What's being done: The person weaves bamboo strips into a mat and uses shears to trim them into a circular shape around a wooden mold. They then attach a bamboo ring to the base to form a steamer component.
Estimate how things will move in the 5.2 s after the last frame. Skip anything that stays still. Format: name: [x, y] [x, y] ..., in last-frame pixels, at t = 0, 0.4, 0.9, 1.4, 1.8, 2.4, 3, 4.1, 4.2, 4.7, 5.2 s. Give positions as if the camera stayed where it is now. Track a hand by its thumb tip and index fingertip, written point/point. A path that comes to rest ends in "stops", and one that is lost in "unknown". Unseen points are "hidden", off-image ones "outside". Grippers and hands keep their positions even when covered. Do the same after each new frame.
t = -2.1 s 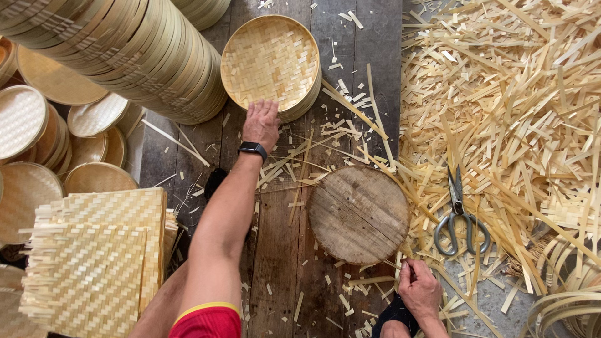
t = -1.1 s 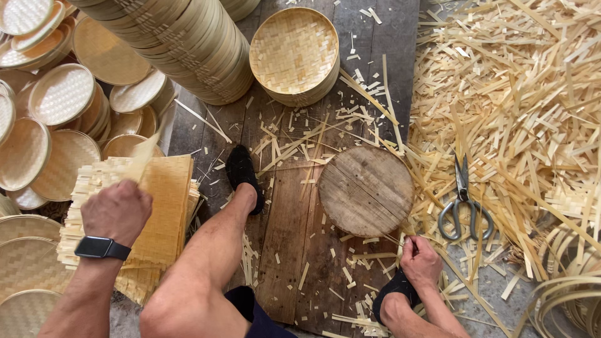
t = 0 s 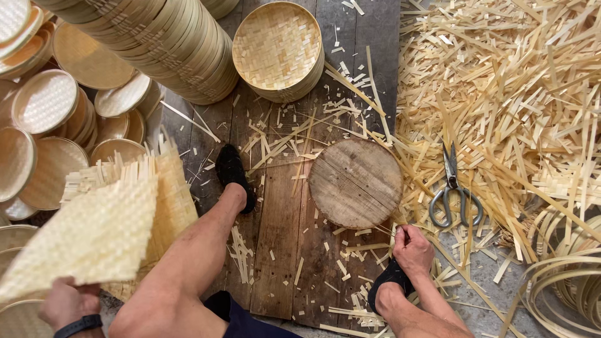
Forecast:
woven bamboo mat (trimmed into a round base): [89, 235] [198, 131] [367, 181] [366, 184] [369, 177] [376, 175] [394, 179] [384, 185] stops
bamboo ring: hidden hidden hidden hidden hidden hidden outside [530, 174] [503, 174] [396, 210] [415, 284]
left hand: [153, 203]/[147, 189] [223, 190]/[220, 183] [355, 251]/[351, 253] [315, 185]/[308, 183] [342, 216]/[349, 173] [347, 236]/[370, 200] [358, 237]/[380, 198] [405, 154]/[418, 156] [401, 153]/[419, 157] [403, 180]/[401, 173] [389, 171]/[377, 214]
right hand: [400, 229]/[402, 229] [406, 226]/[406, 224] [403, 203]/[406, 199] [402, 204]/[407, 205] [402, 202]/[408, 203] [403, 202]/[412, 202] outside outside outside [426, 196]/[433, 181] [390, 210]/[397, 210]

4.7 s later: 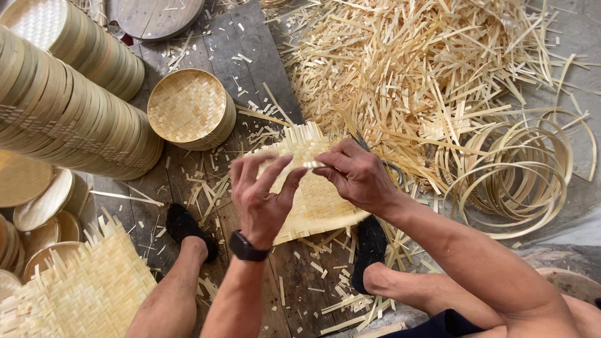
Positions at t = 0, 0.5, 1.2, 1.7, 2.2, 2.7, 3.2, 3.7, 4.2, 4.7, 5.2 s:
bamboo ring: [305, 192] [345, 246] [299, 157] [311, 201] [309, 205] [303, 195] [299, 190] stops
left hand: [301, 169]/[299, 164] [290, 167]/[298, 205] [221, 172]/[241, 171] [241, 170]/[244, 189] [247, 170]/[243, 190] [258, 196]/[254, 192] [255, 202]/[253, 196] [260, 198]/[254, 191] [260, 199]/[255, 192] [260, 196]/[255, 191] [261, 195]/[254, 196]
right hand: [318, 172]/[319, 160] [304, 196]/[309, 194] [369, 135]/[355, 146] [358, 152]/[352, 171] [355, 156]/[355, 179] [341, 166]/[342, 166] [338, 178]/[340, 171] stops

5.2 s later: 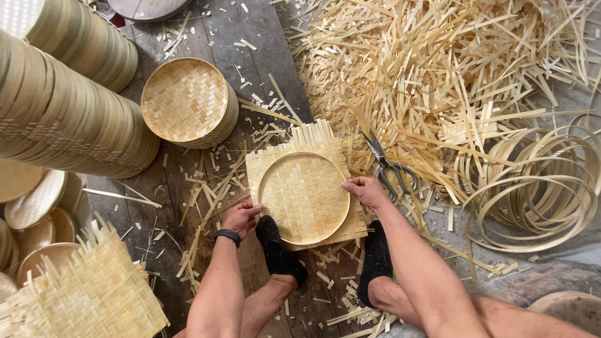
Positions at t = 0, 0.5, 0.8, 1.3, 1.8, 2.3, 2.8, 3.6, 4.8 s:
woven bamboo mat (trimmed into a round base): [303, 191] [303, 191] [303, 191] [303, 191] [304, 173] [305, 178] [305, 188] [304, 197] [320, 184]
bamboo ring: [303, 198] [302, 197] [301, 191] [300, 197] [303, 184] [307, 183] [304, 189] [304, 194] [318, 197]
left hand: [262, 205]/[255, 206] [260, 205]/[248, 201] [260, 198]/[255, 194] [261, 204]/[256, 199] [294, 151]/[289, 140] [295, 142]/[294, 141] [296, 145]/[297, 144] [301, 143]/[293, 154] [310, 217]/[304, 216]
right hand: [342, 185]/[347, 183] [341, 184]/[349, 180] [343, 177]/[346, 175] [343, 183]/[348, 179] [291, 236]/[288, 200] [289, 232]/[289, 205] [302, 150]/[305, 141] [322, 144]/[324, 163] [416, 177]/[429, 186]

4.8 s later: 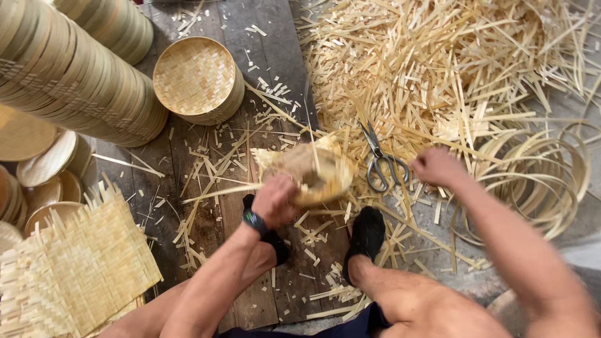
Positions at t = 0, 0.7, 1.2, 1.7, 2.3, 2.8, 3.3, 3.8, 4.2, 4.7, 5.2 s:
woven bamboo mat (trimmed into a round base): [315, 164] [290, 158] [302, 174] [299, 179] stops
bamboo ring: [310, 176] [295, 179] [301, 181] stops
round wooden mold: [306, 171] [295, 179] [303, 181] stops
metal shears: [377, 155] [379, 165] [372, 184] [354, 171] [348, 172] [339, 166] stops
left hand: [301, 194]/[295, 192] [315, 202]/[288, 153] [297, 218]/[317, 165] [318, 200]/[291, 155] [312, 212]/[304, 158] [306, 215]/[309, 160] [322, 200]/[292, 157] [313, 215]/[307, 161] [301, 219]/[312, 167] [324, 191]/[280, 160] [317, 206]/[286, 159]
right hand: [410, 164]/[424, 174] [379, 194]/[385, 189] [366, 195]/[381, 194] [362, 179]/[375, 177] [356, 183]/[370, 175] [352, 173]/[362, 166] [354, 173]/[366, 168] [357, 170]/[368, 169] [355, 169]/[367, 173] [354, 172]/[362, 171] [357, 168]/[366, 170]

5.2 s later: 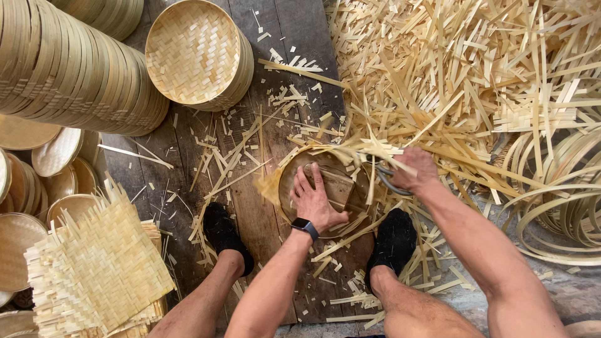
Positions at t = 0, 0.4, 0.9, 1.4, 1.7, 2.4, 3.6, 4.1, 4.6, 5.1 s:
metal shears: [374, 163] [367, 160] [365, 159] [364, 159] [365, 156] [388, 159] [432, 144] [431, 139] stops
left hand: [346, 217]/[309, 162] [336, 227]/[326, 162] [325, 234]/[338, 170] [346, 208]/[313, 161] [341, 215]/[322, 161] [347, 192]/[308, 159] [337, 187]/[318, 152] [342, 151]/[330, 150] [284, 168]/[278, 174] [289, 184]/[285, 183]
right hand: [395, 168]/[405, 169] [387, 164]/[398, 162] [387, 170]/[399, 163] [390, 159]/[398, 159] [394, 158]/[400, 156] [402, 160]/[408, 163] [428, 149]/[435, 155] [368, 180]/[371, 182] [473, 129]/[445, 131] [371, 192]/[373, 194]

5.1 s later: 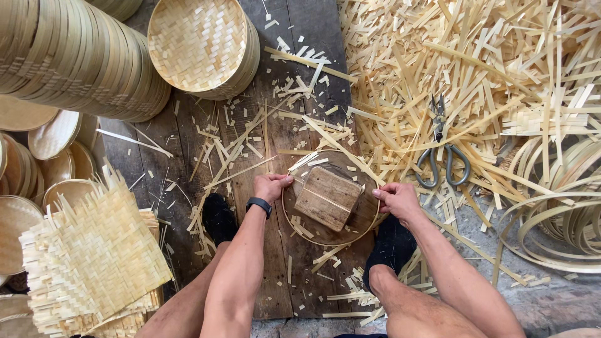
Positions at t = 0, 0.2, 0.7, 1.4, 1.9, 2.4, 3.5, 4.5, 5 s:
woven bamboo mat (trimmed into a round base): hidden hidden hidden [338, 158] [292, 170] [296, 175] [210, 45] [191, 36] [191, 36]
square woven bamboo mat: [108, 246] [108, 246] [108, 246] [108, 246] [108, 246] [108, 246] [108, 246] [108, 246] [92, 243]
bamboo ring: [331, 197] [332, 185] [327, 184] [340, 159] [292, 170] [296, 175] [210, 45] [191, 36] [191, 36]
round wooden mold: [330, 197] [330, 184] [326, 184] [353, 169] [370, 188] [355, 182] [329, 178] stops
left hand: [291, 179]/[286, 178] [276, 181]/[288, 182] [301, 212]/[302, 209] [323, 192]/[316, 165] [248, 167]/[258, 157] [241, 149]/[247, 149] [223, 105]/[231, 94] [199, 146]/[170, 126] [135, 238]/[105, 236]
right hand: [374, 191]/[375, 193] [380, 197]/[376, 198] [364, 202]/[364, 203] [336, 204]/[366, 150] [399, 199]/[381, 182] [382, 192]/[360, 190] [380, 206]/[381, 202] stops

